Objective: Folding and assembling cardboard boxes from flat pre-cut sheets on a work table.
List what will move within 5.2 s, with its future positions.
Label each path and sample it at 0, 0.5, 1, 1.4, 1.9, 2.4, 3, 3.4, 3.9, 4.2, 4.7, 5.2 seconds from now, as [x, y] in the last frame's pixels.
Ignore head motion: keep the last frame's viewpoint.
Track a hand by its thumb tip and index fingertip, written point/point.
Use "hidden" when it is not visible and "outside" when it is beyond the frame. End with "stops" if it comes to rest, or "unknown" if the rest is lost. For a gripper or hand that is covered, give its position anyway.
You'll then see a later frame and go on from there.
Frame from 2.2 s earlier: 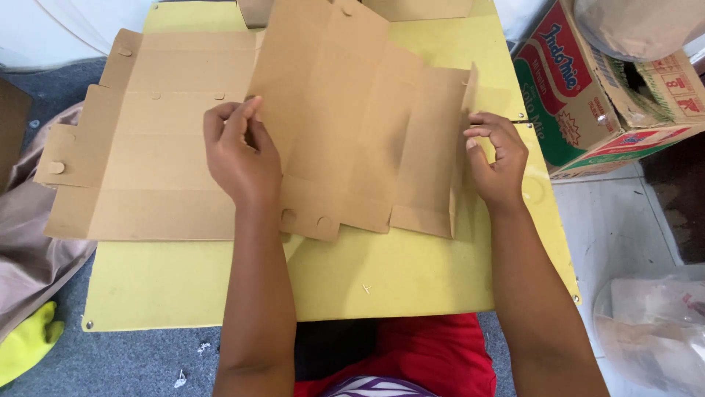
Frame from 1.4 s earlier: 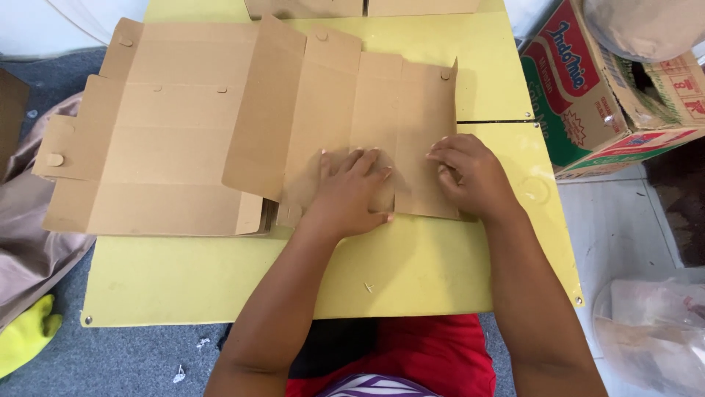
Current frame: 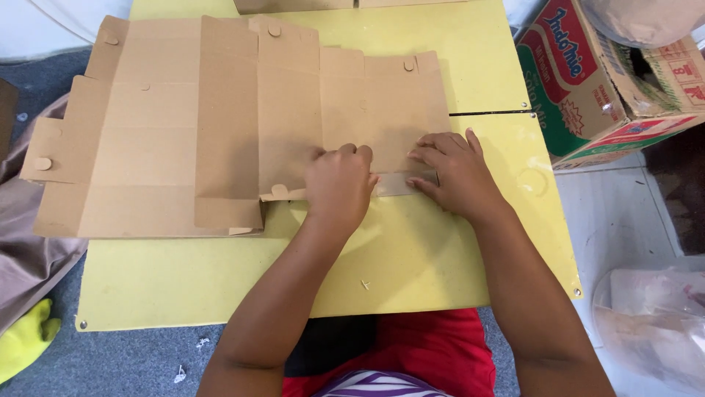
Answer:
brown die-cut cardboard box blank: [328, 119] [324, 118] [354, 106] [376, 110] [384, 113] [387, 111] [396, 94] [398, 95] [401, 93] [400, 94] [411, 99] [416, 105]
left hand: [372, 181]/[361, 170] [367, 189]/[358, 168] [367, 174]/[357, 176] [388, 182]/[363, 139] [351, 154]/[341, 125] [359, 155]/[358, 149] [372, 204]/[376, 154] [348, 201]/[360, 167] [346, 152]/[348, 136] [381, 166]/[372, 134] [385, 172]/[380, 139] [395, 156]/[384, 151]
right hand: [415, 183]/[413, 158] [395, 189]/[392, 182] [408, 188]/[411, 170] [410, 171]/[415, 173] [414, 160]/[421, 150] [411, 160]/[417, 152] [425, 162]/[425, 147] [429, 160]/[426, 146] [428, 162]/[426, 147] [428, 163]/[426, 146] [388, 174]/[385, 162] [398, 159]/[396, 154]

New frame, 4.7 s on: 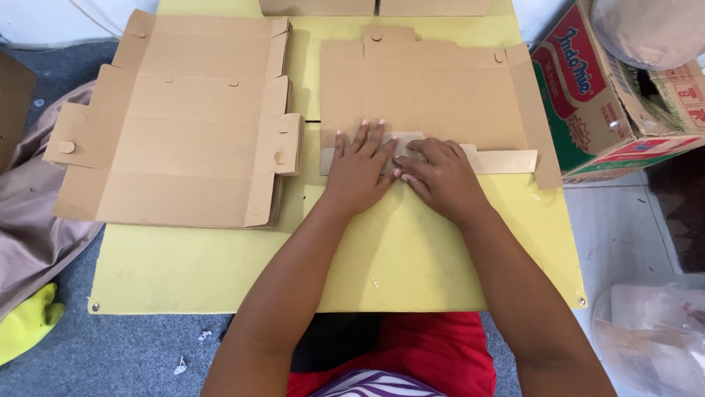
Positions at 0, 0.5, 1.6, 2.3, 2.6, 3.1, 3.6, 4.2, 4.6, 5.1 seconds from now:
brown die-cut cardboard box blank: [430, 105] [435, 110] [412, 96] [429, 99] [432, 99] [413, 81] [401, 100] [392, 103] [364, 96] [347, 90]
left hand: [399, 174]/[396, 142] [411, 158]/[401, 153] [374, 148]/[371, 150] [370, 149]/[363, 151] [364, 149]/[365, 134] [324, 107]/[333, 113] [368, 139]/[375, 129] [380, 139]/[380, 146] [342, 151]/[350, 152] [355, 157]/[360, 138]
right hand: [403, 175]/[401, 163] [414, 161]/[413, 156] [392, 152]/[398, 151] [393, 153]/[397, 157] [396, 149]/[402, 153] [437, 131]/[456, 126] [405, 149]/[410, 152] [390, 156]/[396, 158] [390, 166]/[381, 149] [400, 152]/[403, 149]

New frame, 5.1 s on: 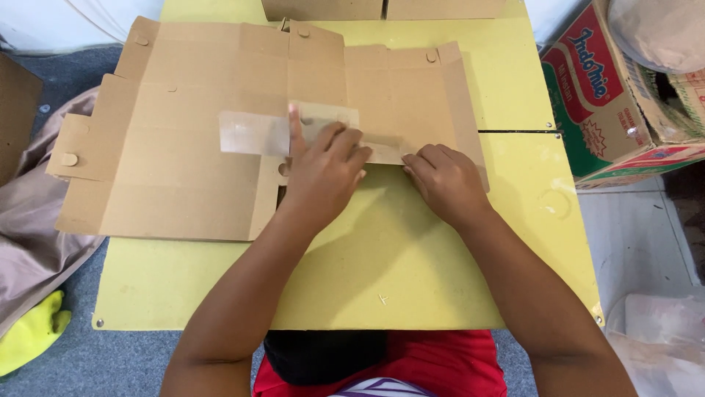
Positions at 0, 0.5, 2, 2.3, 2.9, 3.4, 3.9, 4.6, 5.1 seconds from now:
brown die-cut cardboard box blank: [352, 101] [341, 102] [333, 101] [328, 103] [320, 114] [354, 126] [400, 136] [437, 139] [445, 139]
left hand: [360, 170]/[365, 151] [373, 163]/[372, 159] [369, 158]/[366, 155] [379, 165]/[374, 159] [394, 184]/[390, 186] [412, 221]/[405, 215] [408, 234]/[402, 225] [383, 198]/[385, 194] [325, 186]/[358, 163]
right hand: [407, 164]/[411, 162] [426, 191]/[424, 160] [436, 155]/[444, 158] [424, 168]/[434, 170] [408, 191]/[413, 191] [429, 225]/[428, 229] [418, 249]/[423, 245] [446, 183]/[444, 163] [423, 191]/[420, 157]

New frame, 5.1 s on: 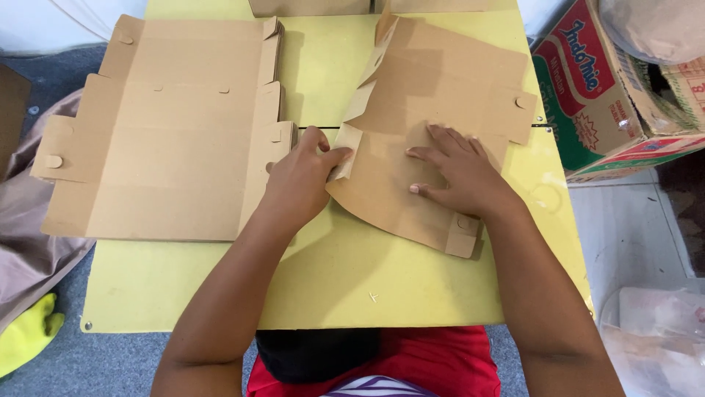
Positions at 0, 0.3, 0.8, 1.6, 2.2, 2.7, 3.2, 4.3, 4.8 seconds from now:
brown die-cut cardboard box blank: [435, 135] [433, 134] [436, 130] [427, 121] [471, 135] [459, 134] [463, 134] [449, 124] [408, 101]
left hand: [315, 184]/[347, 160] [318, 192]/[350, 147] [327, 155]/[340, 137] [313, 126]/[301, 90] [379, 224]/[376, 155] [354, 194]/[351, 178] [358, 191]/[358, 185] [357, 143]/[356, 146] [336, 125]/[335, 128]
right hand: [414, 188]/[411, 153] [412, 186]/[409, 152] [414, 186]/[412, 152] [402, 207]/[392, 183] [407, 163]/[418, 170] [397, 178]/[395, 160] [397, 179]/[402, 170] [399, 171]/[389, 131] [417, 147]/[421, 145]

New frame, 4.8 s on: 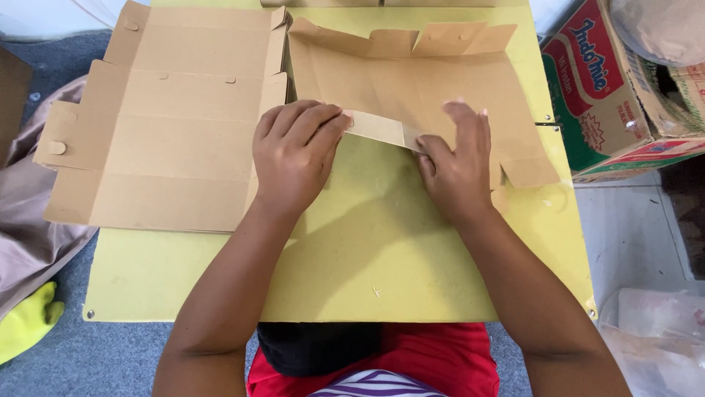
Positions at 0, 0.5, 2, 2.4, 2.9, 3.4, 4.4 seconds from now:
brown die-cut cardboard box blank: [416, 97] [408, 107] [390, 100] [395, 111] [396, 110] [399, 109] [403, 112]
left hand: [344, 119]/[343, 122] [358, 124]/[362, 133] [361, 168]/[363, 138] [379, 183]/[374, 173] [385, 187]/[388, 156] [384, 174]/[386, 157] [394, 150]/[398, 150]
right hand: [423, 144]/[427, 143] [418, 155]/[415, 153] [428, 151]/[430, 160] [424, 156]/[432, 150] [423, 141]/[434, 107] [422, 152]/[427, 134] [415, 174]/[412, 167]

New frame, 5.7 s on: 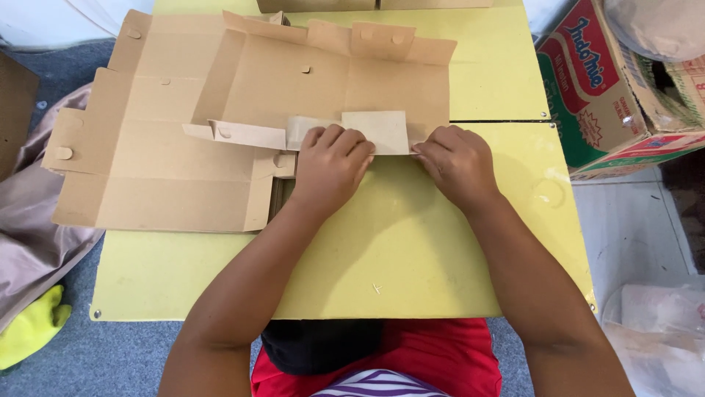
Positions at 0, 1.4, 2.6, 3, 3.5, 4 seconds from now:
brown die-cut cardboard box blank: [336, 90] [304, 95] [298, 95] [313, 89] [323, 99] [329, 98]
left hand: [370, 151]/[366, 152] [388, 162]/[380, 160] [386, 157]/[383, 159] [369, 149]/[364, 150] [377, 159]/[374, 166] [390, 151]/[391, 156]
right hand: [415, 147]/[421, 152] [406, 154]/[413, 161] [401, 155]/[409, 162] [416, 148]/[420, 147] [403, 158]/[410, 164] [403, 157]/[412, 160]

